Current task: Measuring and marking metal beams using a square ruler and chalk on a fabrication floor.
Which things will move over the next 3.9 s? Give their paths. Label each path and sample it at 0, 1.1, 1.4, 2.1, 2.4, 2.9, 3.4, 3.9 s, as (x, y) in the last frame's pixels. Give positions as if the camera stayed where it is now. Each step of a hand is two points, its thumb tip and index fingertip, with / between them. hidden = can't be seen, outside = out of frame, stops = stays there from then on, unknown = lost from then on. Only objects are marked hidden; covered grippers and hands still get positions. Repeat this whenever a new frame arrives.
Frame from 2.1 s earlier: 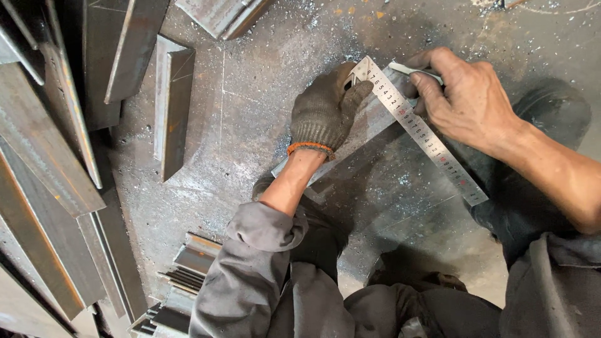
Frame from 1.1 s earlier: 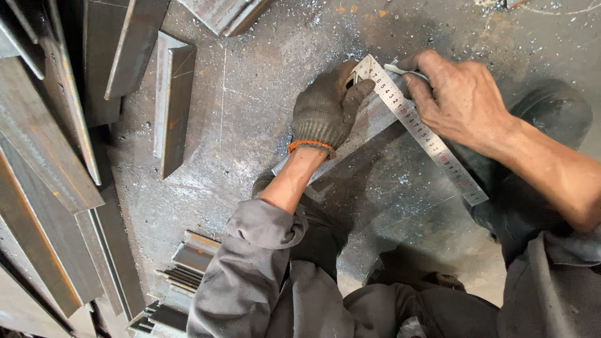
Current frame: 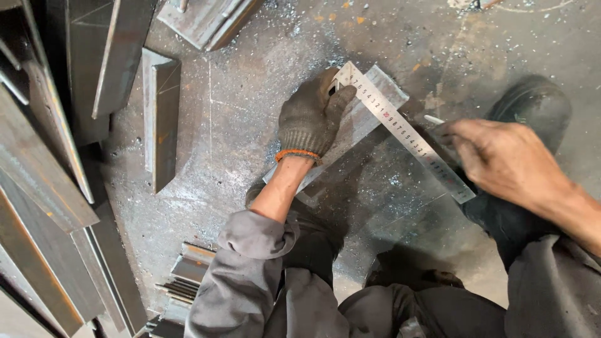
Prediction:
steel square ruler: (397, 124) (404, 98) (404, 99) (402, 97) (401, 96) (401, 96) (400, 95) (404, 101)
white chalk stick: (437, 121) (468, 109) (466, 111) (463, 110) (462, 110) (395, 71) (393, 71) hidden
left hand: (354, 91)/(342, 76) (351, 81)/(331, 77) (356, 78)/(332, 80) (359, 75)/(332, 83) (357, 75)/(334, 83) (362, 75)/(336, 83) (362, 76)/(336, 84) (359, 79)/(335, 84)
right hand: (466, 144)/(454, 134) (459, 119)/(455, 112) (458, 120)/(455, 113) (455, 120)/(452, 112) (454, 119)/(452, 112) (413, 82)/(422, 76) (406, 78)/(421, 83) (493, 128)/(487, 121)

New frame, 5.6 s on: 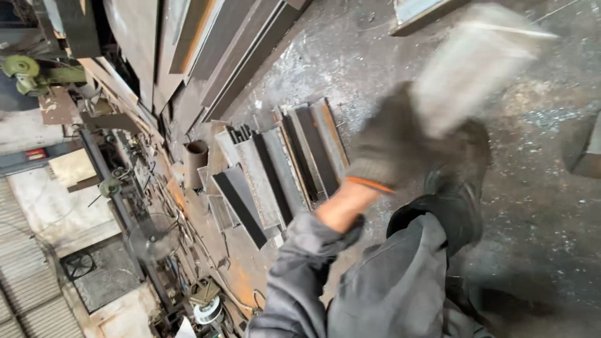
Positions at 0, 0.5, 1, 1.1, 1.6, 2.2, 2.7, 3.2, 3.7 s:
gray steel angle beam: (470, 75) (235, 178) hidden hidden hidden hidden hidden hidden hidden
short chalk-marked angle beam: (427, 11) (427, 11) outside (394, 24) (386, 73) (600, 62) outside outside outside
left hand: (446, 140)/(421, 96) (287, 144)/(250, 129) (417, 34)/(398, 9) (389, 54)/(372, 47) (388, 86)/(374, 88) (554, 70)/(530, 84) (600, 26)/(556, 59) outside outside

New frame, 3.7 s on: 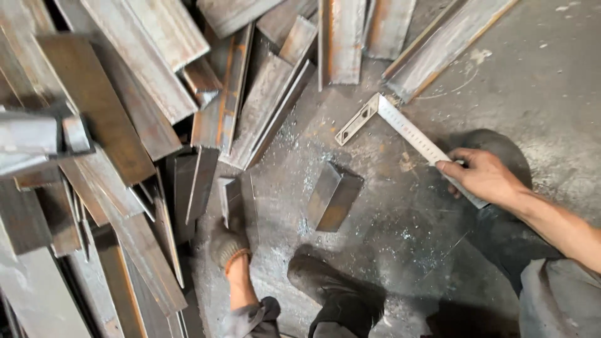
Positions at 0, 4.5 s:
steel square ruler: (415, 137) (486, 113)
short chalk-marked angle beam: (231, 212) (232, 194)
left hand: (238, 217)/(227, 216) (283, 222)/(303, 218)
right hand: (442, 165)/(444, 164) (524, 148)/(525, 160)

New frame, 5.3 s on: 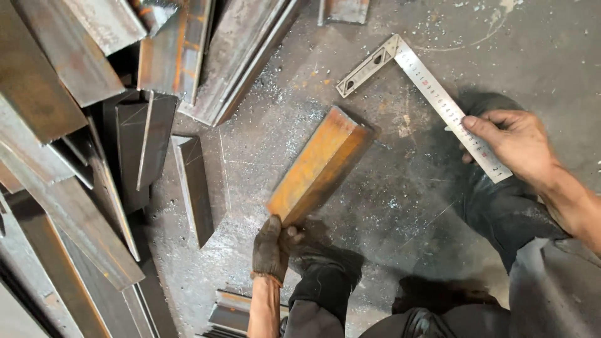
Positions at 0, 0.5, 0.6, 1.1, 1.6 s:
rusty orange angle beam: (319, 167) (322, 167) (320, 165) (329, 151) (327, 153)
left hand: (273, 219)/(284, 213) (268, 214)/(262, 212) (269, 208)/(247, 204) (325, 190)/(287, 156) (324, 193)/(288, 156)

